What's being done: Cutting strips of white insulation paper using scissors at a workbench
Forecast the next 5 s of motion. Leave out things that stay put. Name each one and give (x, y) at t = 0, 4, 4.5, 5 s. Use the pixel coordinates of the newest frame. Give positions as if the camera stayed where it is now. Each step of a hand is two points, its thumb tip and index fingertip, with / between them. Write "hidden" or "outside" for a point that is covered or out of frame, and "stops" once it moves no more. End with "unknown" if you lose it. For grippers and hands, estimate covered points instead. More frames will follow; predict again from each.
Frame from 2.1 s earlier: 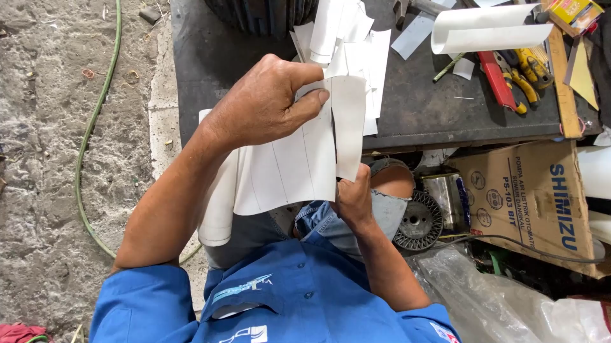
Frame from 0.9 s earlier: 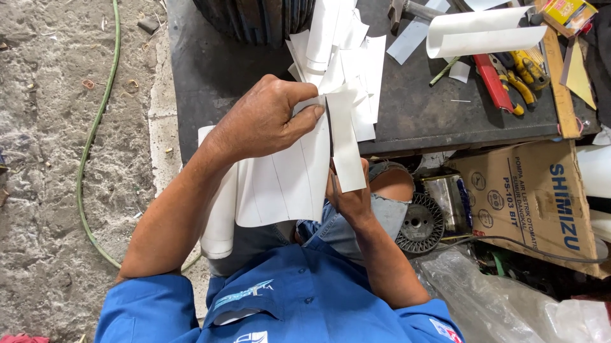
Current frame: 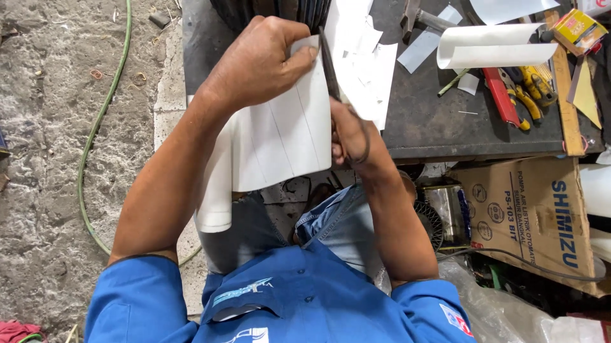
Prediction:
scissors with orange grips: (335, 93) (324, 190) stops
right hand: (330, 99)/(325, 127) (307, 206)/(317, 216) (308, 205)/(318, 216) (308, 201)/(320, 214)

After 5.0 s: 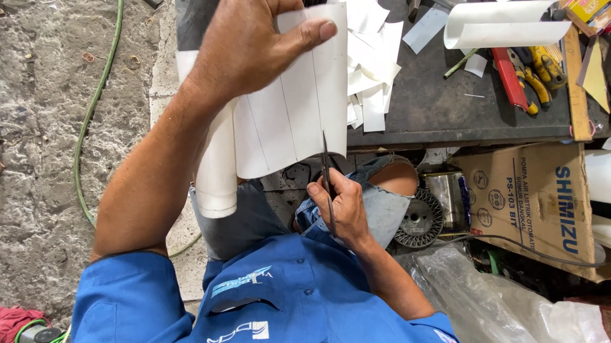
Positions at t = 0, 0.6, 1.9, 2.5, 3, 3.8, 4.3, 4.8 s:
scissors with orange grips: (327, 173) (328, 170) (334, 169) (334, 165) (336, 163) (339, 155) (347, 146) (345, 148)
partly unrolled white insulation paper with ruled lines: (272, 112) (275, 120) (278, 131) (280, 137) (282, 141) (277, 133) (276, 140) (277, 146)
left hand: (331, 25)/(312, 21) (342, 38)/(290, 52) (357, 56)/(283, 56) (361, 70)/(292, 70) (361, 75)/(295, 77) (336, 66)/(300, 77) (342, 74)/(307, 80) (328, 61)/(288, 71)
right hand: (310, 184)/(321, 198) (311, 180)/(331, 201) (314, 178)/(319, 188) (314, 174)/(329, 195) (316, 170)/(336, 190) (321, 161)/(334, 184) (345, 159)/(336, 172) (336, 161)/(337, 173)

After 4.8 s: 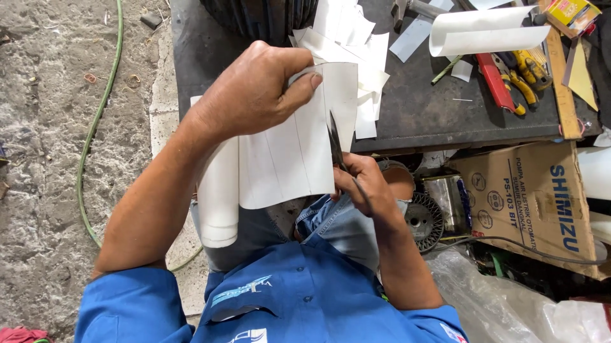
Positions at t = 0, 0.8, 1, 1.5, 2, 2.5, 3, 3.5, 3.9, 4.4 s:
scissors with orange grips: (338, 157) (339, 142) (339, 140) (341, 138) (342, 133) (341, 127) (341, 114) (354, 94) (348, 117) (347, 128)
partly unrolled white insulation paper with ruled lines: (271, 157) (274, 159) (274, 159) (277, 161) (278, 161) (279, 157) (278, 143) (273, 122) (271, 118) (268, 118)
white paper strip: (342, 105) (350, 109) (350, 108) (351, 109) (352, 103) (351, 95) (350, 80) (337, 85) stops
left hand: (316, 76)/(278, 87) (321, 92)/(296, 99) (321, 89)/(294, 98) (322, 93)/(297, 100) (323, 90)/(295, 98) (323, 86)/(294, 94) (322, 70)/(294, 77) (310, 52)/(292, 56) (307, 66)/(283, 54) (290, 63)/(280, 67)
right hand: (330, 170)/(331, 181) (321, 161)/(328, 171) (326, 164)/(331, 171) (329, 160)/(330, 168) (332, 152)/(327, 156) (325, 142)/(329, 152) (328, 117)/(330, 133) (341, 106)/(330, 120) (321, 134)/(335, 134) (314, 141)/(328, 145)

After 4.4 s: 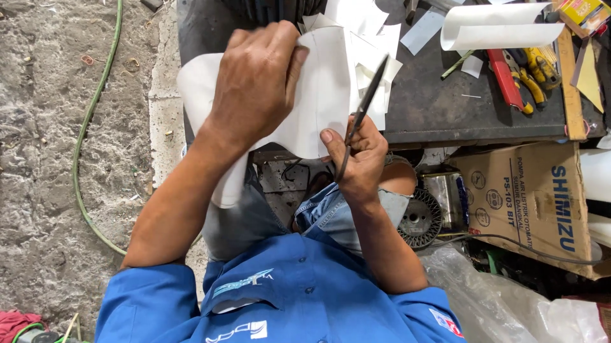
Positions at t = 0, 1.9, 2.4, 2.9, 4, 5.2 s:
scissors with orange grips: (359, 118) (324, 170) (324, 170) (327, 168) (330, 161) (335, 158)
partly unrolled white insulation paper with ruled lines: (279, 105) hidden hidden (275, 112) (274, 114) (279, 118)
right hand: (325, 131)/(339, 135) (310, 190)/(315, 197) (310, 188)/(315, 196) (311, 181)/(328, 196) (313, 174)/(340, 191) (318, 165)/(339, 184)

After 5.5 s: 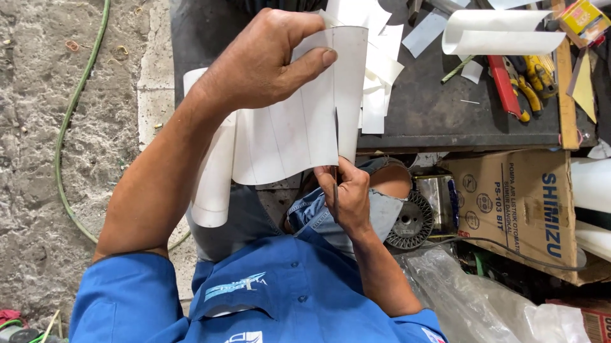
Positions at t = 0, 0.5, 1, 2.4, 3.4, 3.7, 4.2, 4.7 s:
scissors with orange grips: (337, 162) (341, 160) (337, 154) (346, 146) (346, 140) (346, 139) (350, 132) (366, 113)
partly unrolled white insulation paper with ruled lines: (275, 129) (275, 137) (275, 140) (274, 156) (272, 160) (272, 160) (274, 153) (256, 130)
white paper strip: (349, 95) (355, 104) (353, 106) (362, 118) (363, 121) (366, 116) (355, 90) (358, 82)
left hand: (335, 52)/(320, 60) (344, 65)/(314, 72) (340, 69)/(301, 72) (333, 87)/(333, 95) (332, 95)/(337, 100) (333, 93)/(339, 96) (333, 90)/(335, 95) (305, 55)/(283, 56)
right hand: (316, 166)/(333, 187) (319, 166)/(343, 183) (316, 162)/(342, 178) (327, 148)/(337, 163) (329, 142)/(337, 163) (333, 139)/(337, 160) (331, 135)/(338, 166) (410, 107)/(333, 126)

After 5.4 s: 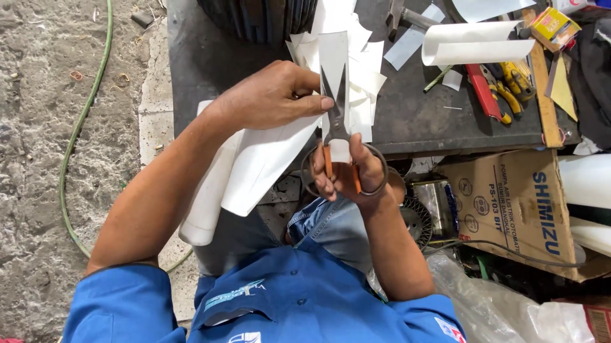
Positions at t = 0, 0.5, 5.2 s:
scissors with orange grips: (337, 131) (364, 163) (318, 182)
partly unrolled white insulation paper with ruled lines: (256, 160) (241, 145) hidden
white paper strip: (334, 95) (302, 59) (340, 101)
left hand: (332, 103)/(310, 114) (303, 66)/(272, 86) unknown
right hand: (357, 137)/(316, 168) (367, 175)/(349, 186) (303, 194)/(314, 208)

